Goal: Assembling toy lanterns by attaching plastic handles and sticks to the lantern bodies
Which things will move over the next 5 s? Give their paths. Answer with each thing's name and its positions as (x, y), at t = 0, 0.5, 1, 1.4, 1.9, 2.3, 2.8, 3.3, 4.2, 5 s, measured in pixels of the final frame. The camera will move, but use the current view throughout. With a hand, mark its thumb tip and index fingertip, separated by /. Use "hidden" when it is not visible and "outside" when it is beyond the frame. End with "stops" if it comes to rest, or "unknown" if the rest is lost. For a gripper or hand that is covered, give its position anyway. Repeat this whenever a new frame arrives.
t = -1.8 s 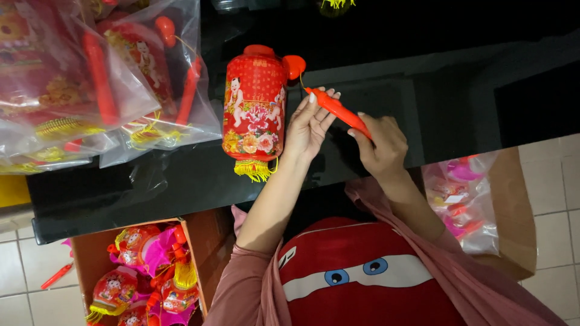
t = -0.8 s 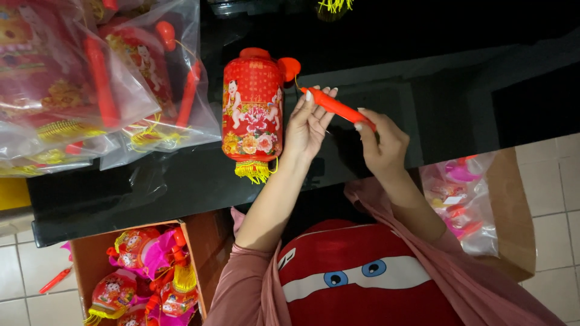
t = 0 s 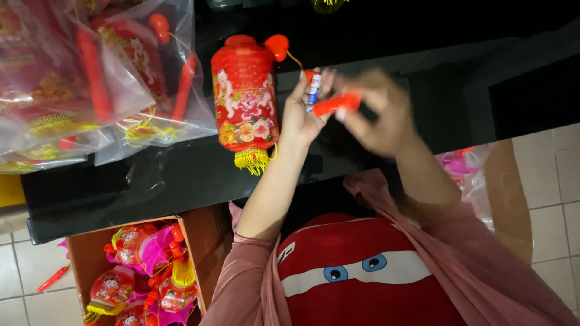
red plastic handle tube: (337, 104) (384, 62) (319, 105) (334, 126) (322, 87) (313, 40) (361, 90) (332, 97) (335, 97) (338, 96)
blue and white battery: (314, 88) (311, 88) (303, 84) (304, 86) (313, 84) (308, 69) (301, 49) stops
blue and white battery: (311, 106) (326, 140) (326, 140) (324, 128) (315, 103) (304, 71) outside stops
left hand: (304, 74)/(318, 71) (300, 73)/(313, 68) (289, 70)/(303, 61) (286, 70)/(300, 63) (297, 73)/(305, 67) (300, 74)/(301, 68) (300, 73)/(305, 63) (300, 73)/(304, 63) (301, 76)/(308, 68) (307, 78)/(309, 71)
right hand: (335, 110)/(340, 91) (396, 35)/(411, 10) (317, 102)/(317, 84) (318, 136)/(332, 113) (309, 91)/(322, 80) (302, 42)/(315, 41) (367, 88)/(367, 74) (328, 106)/(333, 101) (335, 105)/(339, 101) (336, 102)/(345, 97)

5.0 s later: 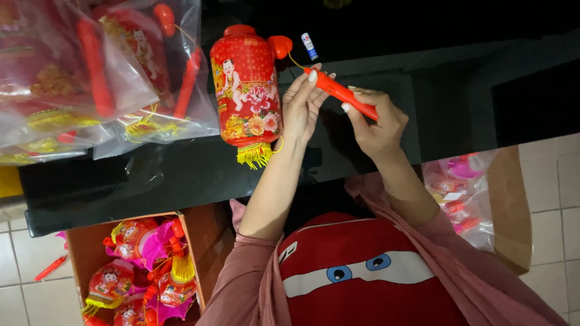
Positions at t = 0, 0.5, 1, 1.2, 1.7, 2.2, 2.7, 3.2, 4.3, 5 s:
red cylindrical lantern: (246, 89) (246, 89) (246, 89) (246, 89) (246, 89) (246, 89) (263, 100) (362, 97) outside outside
red plastic handle tube: (346, 96) (348, 94) (347, 93) (346, 94) (344, 94) (357, 102) (337, 102) (410, 96) outside outside
left hand: (314, 75)/(316, 68) (315, 75)/(316, 61) (316, 76)/(317, 62) (314, 76)/(315, 62) (315, 76)/(317, 60) (338, 91)/(330, 72) (286, 158)/(228, 105) (371, 176)/(317, 110) (384, 85)/(381, 68) (365, 65)/(343, 38)
right hand: (344, 102)/(354, 98) (349, 106)/(360, 91) (362, 96)/(363, 98) (345, 105)/(360, 93) (344, 103)/(353, 96) (369, 96)/(360, 122) (353, 112)/(348, 105) (398, 116)/(398, 85) outside outside

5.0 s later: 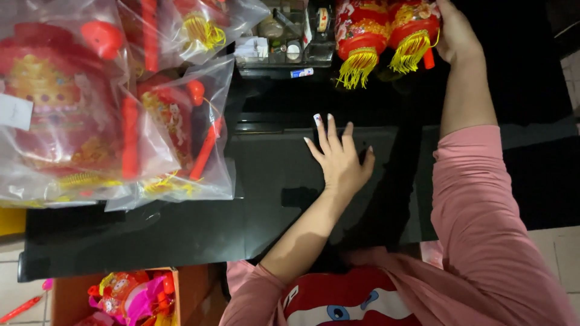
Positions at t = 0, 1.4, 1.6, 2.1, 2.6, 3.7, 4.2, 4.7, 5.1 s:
red cylindrical lantern: (414, 20) (398, 40) (398, 40) (398, 40) (398, 40) (398, 40) hidden hidden hidden
red plastic handle tube: (429, 56) hidden hidden hidden hidden (420, 65) stops
blue and white battery: (318, 120) (301, 76) hidden hidden hidden (307, 86) stops
round red lantern with pink roof: (127, 294) (127, 294) (127, 294) (121, 291) outside (238, 92) (300, 130) (299, 113) (309, 118)
red plastic handle tube: hidden hidden hidden hidden (130, 310) (306, 186) (318, 187) (331, 164) (341, 164)
left hand: (369, 148)/(350, 124) (161, 310)/(120, 316) outside (130, 278)/(87, 301) outside (259, 104)/(209, 99) (312, 160)/(275, 103) (306, 143)/(274, 101) (290, 134)/(287, 108)
right hand: outside (282, 98)/(288, 72) (279, 97)/(289, 70) (269, 131)/(272, 110) (286, 111)/(292, 93) (291, 130)/(279, 103) (356, 149)/(324, 143) (311, 127)/(322, 61) (319, 137)/(322, 61)

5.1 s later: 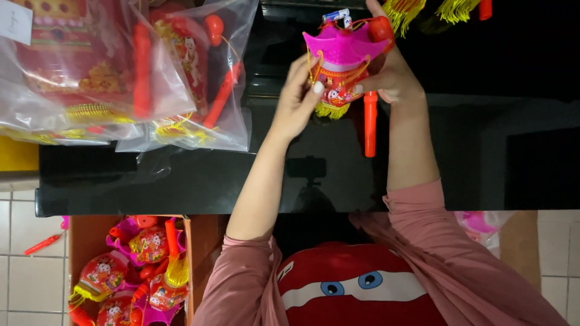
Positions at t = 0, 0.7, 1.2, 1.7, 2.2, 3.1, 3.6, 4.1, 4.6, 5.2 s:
round red lantern with pink roof: (341, 71) (352, 116) (367, 109) (365, 116) (388, 125) (370, 125) (361, 127) (372, 121) (342, 80) (313, 57)
red plastic handle tube: (371, 125) (387, 150) (388, 151) (385, 156) (384, 159) (381, 167) (380, 166) (380, 166) (359, 132) (352, 102)
left hand: (320, 86)/(319, 56) (329, 101)/(332, 83) (304, 71)/(305, 75) (330, 99)/(333, 81) (310, 81)/(324, 63) (329, 109)/(346, 97) (326, 102)/(341, 97) (321, 81)/(332, 74) (331, 120)/(327, 63) (307, 81)/(303, 51)
right hand: (351, 92)/(365, 1) (381, 136)/(337, 55) (392, 130)/(353, 47) (394, 130)/(352, 52) (414, 158)/(372, 95) (393, 124)/(332, 56) (394, 130)/(326, 62) (361, 116)/(329, 48) (357, 106)/(346, 20) (335, 96)/(331, 23)

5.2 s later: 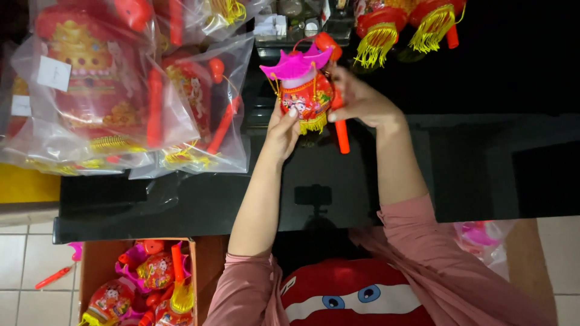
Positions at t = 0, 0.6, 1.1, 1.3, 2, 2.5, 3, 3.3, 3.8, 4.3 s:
round red lantern with pink roof: (303, 88) (316, 82) (343, 52) (332, 62) (319, 66) (298, 79) (283, 76) (299, 79) (329, 70) (323, 126)
red plastic handle tube: (341, 125) (351, 127) (351, 115) (350, 118) (346, 123) (337, 128) (347, 120) (345, 128) (352, 132) (369, 173)
left hand: (299, 109)/(295, 84) (313, 116)/(296, 81) (302, 102)/(303, 103) (301, 105)/(293, 89) (306, 105)/(306, 102) (308, 107)/(284, 80) (297, 104)/(268, 78) (306, 113)/(285, 82) (315, 115)/(316, 102) (303, 116)/(303, 76)
right hand: (324, 120)/(317, 60) (320, 115)/(320, 70) (348, 76)/(349, 44) (335, 88)/(345, 49) (306, 98)/(327, 58) (302, 97)/(311, 78) (323, 92)/(327, 94) (310, 116)/(315, 97) (330, 106)/(335, 87) (346, 161)/(333, 129)

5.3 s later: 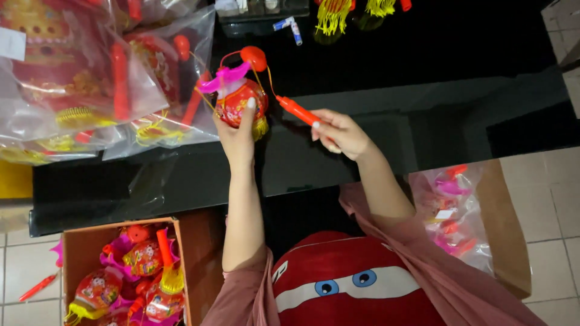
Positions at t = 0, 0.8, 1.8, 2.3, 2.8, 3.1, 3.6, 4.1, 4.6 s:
round red lantern with pink roof: (239, 100) (238, 84) stops
red plastic handle tube: (304, 115) (317, 104) (314, 85) (312, 85) (309, 85) (310, 84) (310, 85) (321, 77) (286, 89)
left hand: (258, 97)/(225, 96) (303, 83)/(307, 75) (287, 69)/(295, 59) (286, 69)/(293, 59) (286, 69)/(293, 59) (283, 67)/(290, 59) (284, 67)/(290, 59) (273, 60)/(282, 56) (273, 66)/(287, 73)
right hand: (316, 125)/(307, 115) (328, 101)/(319, 100) (319, 97)/(328, 87) (330, 96)/(325, 100) (328, 96)/(325, 108) (322, 102)/(328, 83) (318, 102)/(327, 72) (327, 91)/(332, 75) (304, 66)/(300, 67)

